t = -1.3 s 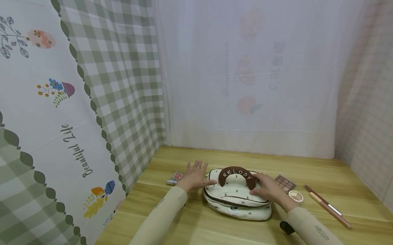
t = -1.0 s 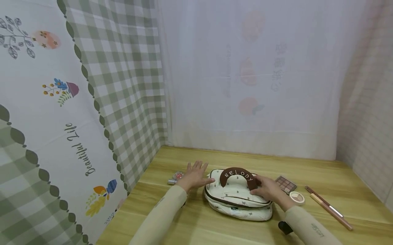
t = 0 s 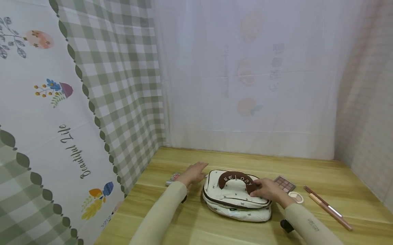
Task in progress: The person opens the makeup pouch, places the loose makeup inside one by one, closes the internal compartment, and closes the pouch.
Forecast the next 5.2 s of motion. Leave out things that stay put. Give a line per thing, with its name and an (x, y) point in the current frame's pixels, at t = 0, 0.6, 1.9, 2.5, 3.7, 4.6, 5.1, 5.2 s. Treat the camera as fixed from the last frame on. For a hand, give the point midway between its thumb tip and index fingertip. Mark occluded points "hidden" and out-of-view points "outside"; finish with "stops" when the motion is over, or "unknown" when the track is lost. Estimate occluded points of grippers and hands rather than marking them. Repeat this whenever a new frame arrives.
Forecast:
left hand: (211, 170) (214, 172) (215, 179) (214, 176) (207, 182) (203, 189) (205, 197) (205, 198)

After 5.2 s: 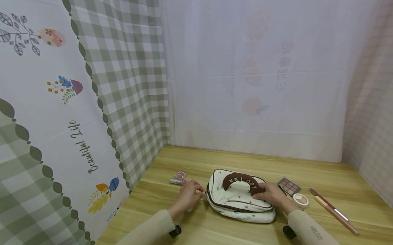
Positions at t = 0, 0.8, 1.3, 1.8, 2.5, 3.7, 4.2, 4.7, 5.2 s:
left hand: (208, 196) (219, 210) (238, 213) (250, 216) (232, 180) (230, 189) stops
right hand: (258, 194) (257, 194) (257, 195) (257, 195) (258, 193) (250, 211) (249, 215) (253, 211) (260, 215)

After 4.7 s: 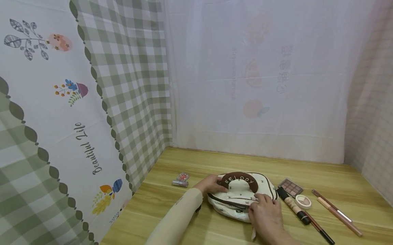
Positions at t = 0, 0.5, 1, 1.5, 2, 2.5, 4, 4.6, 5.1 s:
right hand: (256, 212) (262, 216) (272, 217) (283, 213) (290, 198) (285, 188) (277, 177) (274, 174) (270, 170)

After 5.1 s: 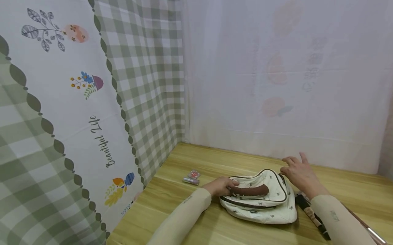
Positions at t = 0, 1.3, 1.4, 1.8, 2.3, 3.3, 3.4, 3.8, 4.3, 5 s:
left hand: (237, 194) (259, 182) (268, 191) (283, 208) (281, 209) (278, 217) (278, 221) (279, 219) (280, 222) (241, 195)
right hand: (288, 175) (295, 184) (296, 184) (296, 184) (294, 183) (286, 181) (284, 180) (283, 177) (288, 176) (284, 192)

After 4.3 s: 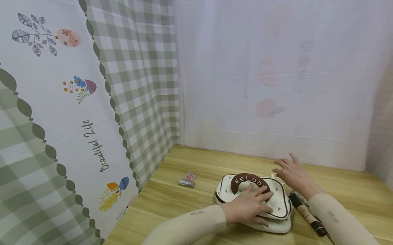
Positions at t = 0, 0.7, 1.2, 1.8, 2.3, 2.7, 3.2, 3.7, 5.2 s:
left hand: (275, 221) (236, 196) (227, 198) (225, 202) (224, 199) (225, 188) (226, 175) (230, 166) (234, 179)
right hand: (281, 175) (278, 191) (281, 217) (282, 217) (282, 213) (285, 202) (287, 183) (285, 169) (273, 185)

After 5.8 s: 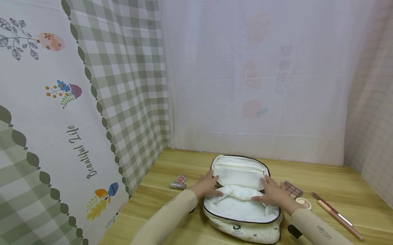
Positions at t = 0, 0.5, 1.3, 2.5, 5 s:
left hand: (225, 186) (226, 186) (224, 190) (218, 205) (219, 210)
right hand: (262, 190) (262, 191) (263, 192) (307, 188) unknown

